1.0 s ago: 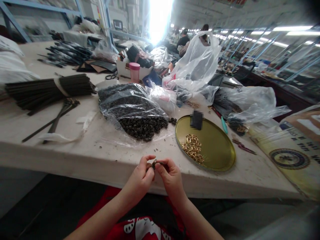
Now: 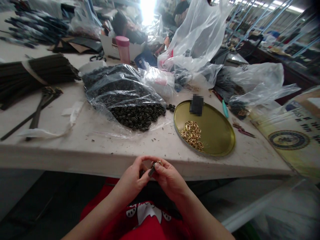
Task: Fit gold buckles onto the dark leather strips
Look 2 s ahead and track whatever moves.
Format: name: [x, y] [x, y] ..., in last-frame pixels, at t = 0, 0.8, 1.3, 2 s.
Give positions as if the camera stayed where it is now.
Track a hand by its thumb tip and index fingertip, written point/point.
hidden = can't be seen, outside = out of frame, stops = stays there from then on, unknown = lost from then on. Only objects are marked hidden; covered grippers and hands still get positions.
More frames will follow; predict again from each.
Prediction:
dark leather strip with gold buckle: [153, 170] [154, 183] [155, 185] [153, 190]
left hand: [152, 170]/[151, 159] [149, 187]/[150, 177] [156, 190]/[156, 181] [150, 194]/[145, 202]
right hand: [155, 165]/[151, 159] [158, 178]/[159, 180] [157, 184]/[155, 185] [148, 198]/[151, 192]

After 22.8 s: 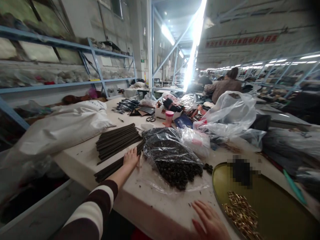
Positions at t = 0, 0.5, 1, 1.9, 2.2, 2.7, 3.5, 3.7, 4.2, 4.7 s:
dark leather strip: hidden hidden hidden hidden hidden hidden hidden [137, 153] [194, 238] outside
left hand: [139, 154]/[136, 147] [128, 167]/[124, 157] [137, 151]/[136, 144] [166, 145]/[162, 141] [176, 149]/[173, 144] [186, 172]/[182, 154] [137, 152]/[135, 150] [142, 150]/[142, 148] outside outside
right hand: [198, 218]/[196, 204] [191, 220]/[189, 202] [192, 219]/[190, 201] [191, 214]/[190, 203] [195, 217]/[190, 203] [193, 218]/[190, 205] [193, 218]/[190, 207] [194, 218]/[189, 204] [208, 225]/[201, 222] [204, 227]/[197, 225]

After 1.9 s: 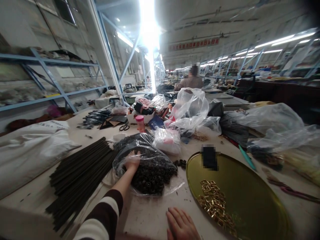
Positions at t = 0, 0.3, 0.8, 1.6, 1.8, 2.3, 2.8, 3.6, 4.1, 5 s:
dark leather strip: hidden hidden hidden hidden [100, 177] outside outside outside outside outside
left hand: [139, 154]/[135, 152] [148, 157]/[145, 152] [160, 179]/[154, 161] [104, 174]/[101, 172] [106, 172]/[108, 168] outside outside outside outside outside
right hand: [168, 227]/[166, 214] [171, 230]/[166, 215] [171, 231]/[166, 217] [172, 229]/[167, 218] [171, 231]/[165, 216] [177, 239]/[173, 237] outside outside outside outside

